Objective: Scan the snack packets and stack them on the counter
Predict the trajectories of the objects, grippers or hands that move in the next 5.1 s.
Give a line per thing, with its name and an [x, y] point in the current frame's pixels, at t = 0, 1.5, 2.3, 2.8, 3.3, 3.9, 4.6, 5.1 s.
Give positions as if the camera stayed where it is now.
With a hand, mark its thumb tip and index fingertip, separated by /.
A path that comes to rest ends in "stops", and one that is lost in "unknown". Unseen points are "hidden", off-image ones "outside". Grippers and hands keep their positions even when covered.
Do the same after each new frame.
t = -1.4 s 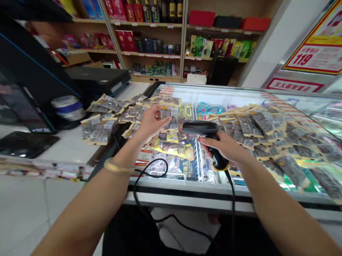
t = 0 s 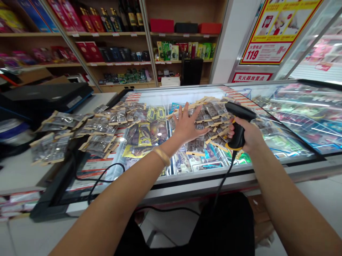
black barcode scanner: [239, 122] [164, 126] [160, 131] [161, 129] [225, 121] [233, 124] [159, 128] [159, 130]
clear snack packet with tan edges: hidden [116, 120] [125, 120] [127, 118] [184, 119] [186, 121] hidden hidden
left hand: [207, 130]/[201, 106] [123, 123]/[126, 122] [128, 123]/[121, 114] [128, 122]/[120, 114] [179, 118]/[171, 103] [177, 123]/[176, 109] [115, 127]/[106, 120] [116, 127]/[105, 125]
right hand: [230, 116]/[231, 121] [153, 126]/[161, 128] [149, 137]/[159, 142] [149, 136]/[159, 139] [215, 120]/[217, 122] [224, 123]/[223, 126] [146, 130]/[157, 132] [147, 133]/[156, 135]

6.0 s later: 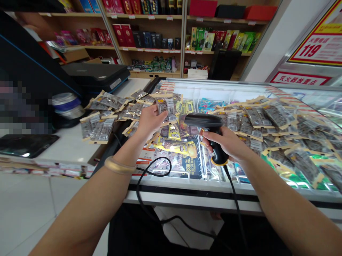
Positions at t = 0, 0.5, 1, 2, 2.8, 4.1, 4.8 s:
black barcode scanner: [212, 131] [212, 132] [272, 119] [285, 117] [210, 128] [204, 138] [321, 117]
clear snack packet with tan edges: [166, 109] [166, 109] [201, 101] [245, 121] hidden hidden hidden
clear snack packet with tan edges: hidden hidden hidden [140, 132] [145, 136] [156, 129] [247, 108]
left hand: [170, 113]/[170, 109] [170, 113]/[169, 109] [196, 102]/[189, 85] [201, 113]/[193, 96] [154, 129]/[144, 111] [163, 120]/[156, 112] [249, 93]/[231, 84]
right hand: [198, 135]/[203, 137] [200, 135]/[205, 140] [259, 117]/[253, 120] [273, 112]/[264, 116] [200, 126]/[200, 130] [193, 147]/[206, 150] [307, 111]/[296, 116]

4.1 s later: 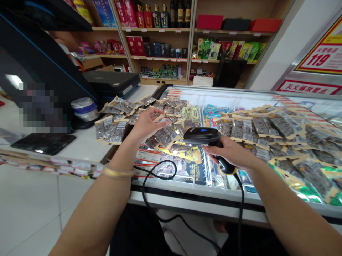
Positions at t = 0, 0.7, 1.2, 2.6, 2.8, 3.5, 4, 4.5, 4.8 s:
black barcode scanner: [211, 143] [331, 128] [314, 137] [210, 139] [211, 140] [206, 145] [208, 145] [301, 134] [320, 134]
clear snack packet with tan edges: [165, 133] [254, 116] [262, 122] hidden hidden hidden hidden hidden hidden
clear snack packet with tan edges: hidden [153, 136] [153, 136] [158, 135] [160, 132] [163, 131] [164, 131] [222, 124] [255, 127]
left hand: [171, 125]/[164, 116] [256, 101]/[237, 92] [260, 131]/[251, 111] [159, 134]/[153, 119] [164, 128]/[155, 116] [171, 126]/[159, 121] [171, 128]/[160, 121] [234, 111]/[217, 105] [265, 122]/[255, 103]
right hand: [200, 152]/[212, 156] [315, 121]/[305, 126] [302, 128]/[294, 133] [198, 141]/[201, 143] [198, 145]/[203, 147] [197, 154]/[208, 159] [196, 152]/[208, 157] [286, 131]/[280, 133] [305, 126]/[301, 132]

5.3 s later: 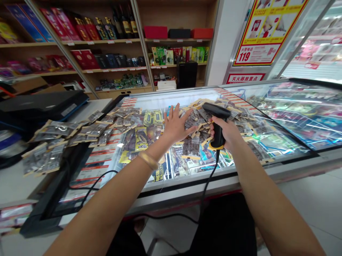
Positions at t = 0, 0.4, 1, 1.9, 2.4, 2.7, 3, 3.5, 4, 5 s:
black barcode scanner: [217, 121] [214, 121] [202, 127] [202, 126] [198, 124] [160, 125] [132, 140] [136, 144] [139, 145] [147, 136]
clear snack packet with tan edges: hidden hidden hidden hidden hidden hidden [94, 130] [102, 129] [110, 129] [123, 125]
left hand: [195, 128]/[191, 110] [194, 132]/[190, 113] [191, 134]/[182, 120] unknown
right hand: [208, 117]/[210, 122] [204, 118]/[207, 121] [192, 124]/[195, 128] [192, 124]/[196, 127] [185, 123]/[191, 125] [146, 128]/[158, 129] [115, 144]/[133, 145] [120, 149]/[138, 150] [126, 151]/[137, 152] [134, 139]/[147, 142]

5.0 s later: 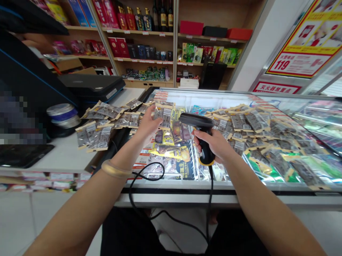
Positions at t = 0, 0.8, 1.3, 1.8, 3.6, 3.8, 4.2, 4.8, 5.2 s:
black barcode scanner: [201, 132] [270, 134] [228, 121] [186, 129] [220, 124] [258, 122] [268, 130] [244, 119] [186, 126]
clear snack packet with tan edges: [164, 115] [227, 124] hidden hidden hidden hidden hidden hidden hidden
clear snack packet with tan edges: [128, 120] [128, 120] [128, 120] [132, 121] [182, 117] [212, 114] [236, 122] hidden hidden
left hand: [164, 120]/[160, 106] [231, 133]/[227, 117] [169, 114]/[163, 102] [140, 121]/[135, 114] [186, 110]/[181, 100] [213, 108]/[203, 96] [234, 129]/[230, 114] [180, 117]/[172, 100] [122, 127]/[96, 120]
right hand: [190, 132]/[196, 137] [260, 130]/[259, 133] [217, 118]/[219, 122] [174, 130]/[182, 133] [207, 126]/[211, 128] [245, 119]/[246, 123] [258, 124]/[258, 129] [230, 117]/[232, 122] [173, 128]/[182, 132]

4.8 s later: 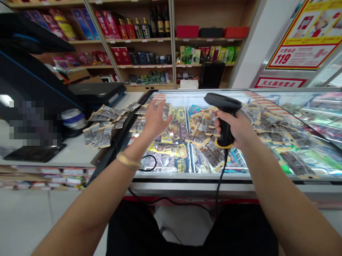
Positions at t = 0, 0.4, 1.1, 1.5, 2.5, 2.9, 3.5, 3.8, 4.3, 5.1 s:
black barcode scanner: [224, 114] [174, 123] [181, 126] [181, 126] [176, 130] [178, 129] [247, 116] [258, 119] [253, 118] [184, 126]
clear snack packet with tan edges: [103, 136] [99, 138] [139, 133] [158, 137] [150, 122] [147, 115] [201, 105] [231, 113] [222, 113] hidden
clear snack packet with tan edges: [91, 134] [89, 137] [125, 138] [126, 140] [126, 140] [126, 140] [126, 140] [126, 140] [126, 140] hidden
clear snack packet with tan edges: hidden hidden hidden hidden hidden hidden [140, 124] [140, 124] [140, 124] [148, 118]
left hand: [172, 115]/[165, 101] [122, 128]/[100, 123] [148, 125]/[140, 115] [162, 132]/[156, 126] unknown
right hand: [212, 112]/[216, 117] [163, 125]/[172, 128] [171, 126]/[176, 129] [169, 127]/[177, 130] [164, 134]/[176, 138] [166, 133]/[176, 137] [235, 113]/[237, 117] [247, 114]/[248, 119] [240, 113]/[241, 118] [174, 127]/[183, 130]

